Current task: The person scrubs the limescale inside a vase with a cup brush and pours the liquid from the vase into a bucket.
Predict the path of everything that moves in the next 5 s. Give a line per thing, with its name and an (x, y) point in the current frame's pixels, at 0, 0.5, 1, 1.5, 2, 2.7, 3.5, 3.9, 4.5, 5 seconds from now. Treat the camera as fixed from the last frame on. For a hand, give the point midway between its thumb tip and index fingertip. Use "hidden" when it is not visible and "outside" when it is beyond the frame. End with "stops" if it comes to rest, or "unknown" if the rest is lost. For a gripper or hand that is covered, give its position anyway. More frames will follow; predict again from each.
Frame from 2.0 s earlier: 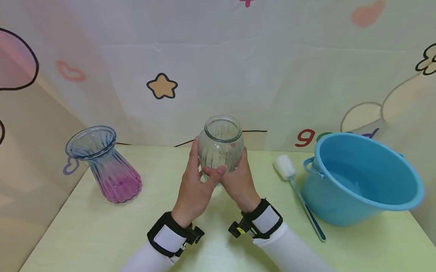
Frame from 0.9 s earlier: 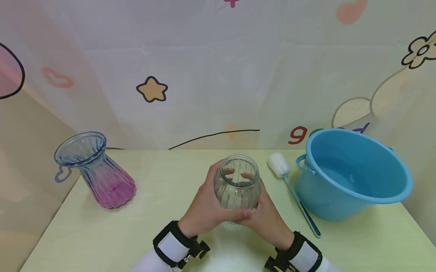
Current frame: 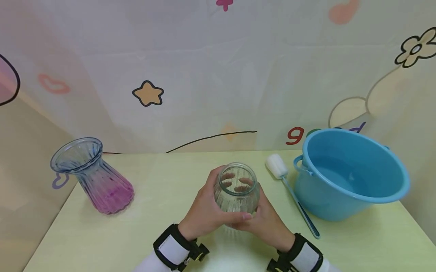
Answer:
right hand: (237, 194) (236, 196) (235, 196) (235, 196) (247, 199) (288, 207) (299, 221) (301, 225) (300, 210) (306, 197)

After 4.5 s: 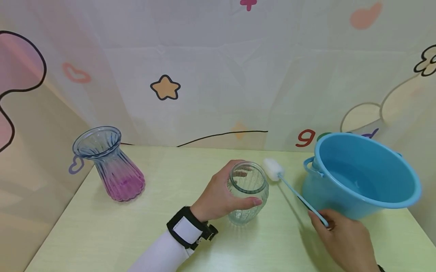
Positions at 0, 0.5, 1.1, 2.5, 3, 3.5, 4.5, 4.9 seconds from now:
blue cup brush with white sponge head: (294, 190) (300, 189) (321, 194) hidden hidden hidden (267, 167) (266, 167)
right hand: (309, 211) (317, 199) (344, 182) unknown

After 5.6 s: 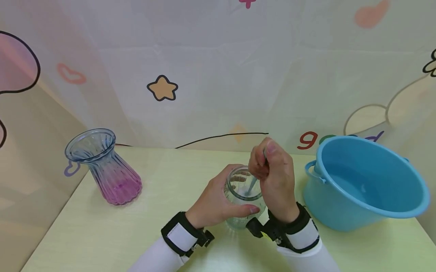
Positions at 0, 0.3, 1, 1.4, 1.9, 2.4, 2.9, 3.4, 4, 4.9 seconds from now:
blue cup brush with white sponge head: (253, 181) (252, 183) (250, 185) (248, 186) (251, 185) (250, 185) (256, 182) (260, 183) (253, 188) (239, 191)
right hand: (263, 154) (259, 159) (256, 162) (251, 164) (254, 162) (261, 163) (277, 163) (280, 162) (263, 165) (238, 173)

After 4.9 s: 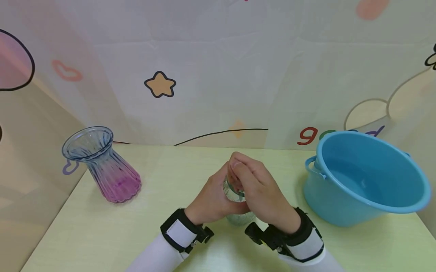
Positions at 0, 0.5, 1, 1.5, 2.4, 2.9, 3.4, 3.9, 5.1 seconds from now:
blue cup brush with white sponge head: (239, 189) (241, 189) (246, 185) (253, 183) (249, 183) (249, 181) (248, 181) (241, 182) (260, 181)
right hand: (238, 170) (239, 168) (249, 163) (265, 171) (251, 159) (249, 155) (244, 156) (236, 168) (266, 150)

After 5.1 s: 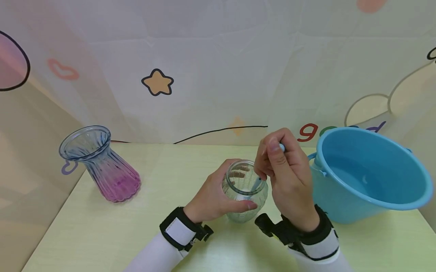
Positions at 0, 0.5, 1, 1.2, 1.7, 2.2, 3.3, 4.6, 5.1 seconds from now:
blue cup brush with white sponge head: (259, 180) (247, 182) (242, 183) (246, 180) (256, 177) (253, 177) (241, 181) (256, 178) (247, 182)
right hand: (265, 148) (244, 153) (235, 159) (243, 156) (266, 152) (264, 152) (240, 163) (268, 160) (244, 163)

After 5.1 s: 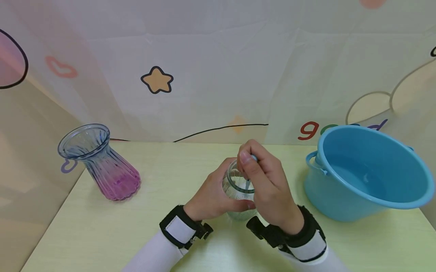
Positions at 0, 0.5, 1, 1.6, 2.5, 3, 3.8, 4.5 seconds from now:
blue cup brush with white sponge head: (248, 181) (247, 182) (256, 179) (256, 183) (254, 180) (257, 180) (250, 179) (248, 179)
right hand: (245, 162) (243, 163) (261, 165) (259, 162) (253, 158) (263, 165) (249, 155) (243, 155)

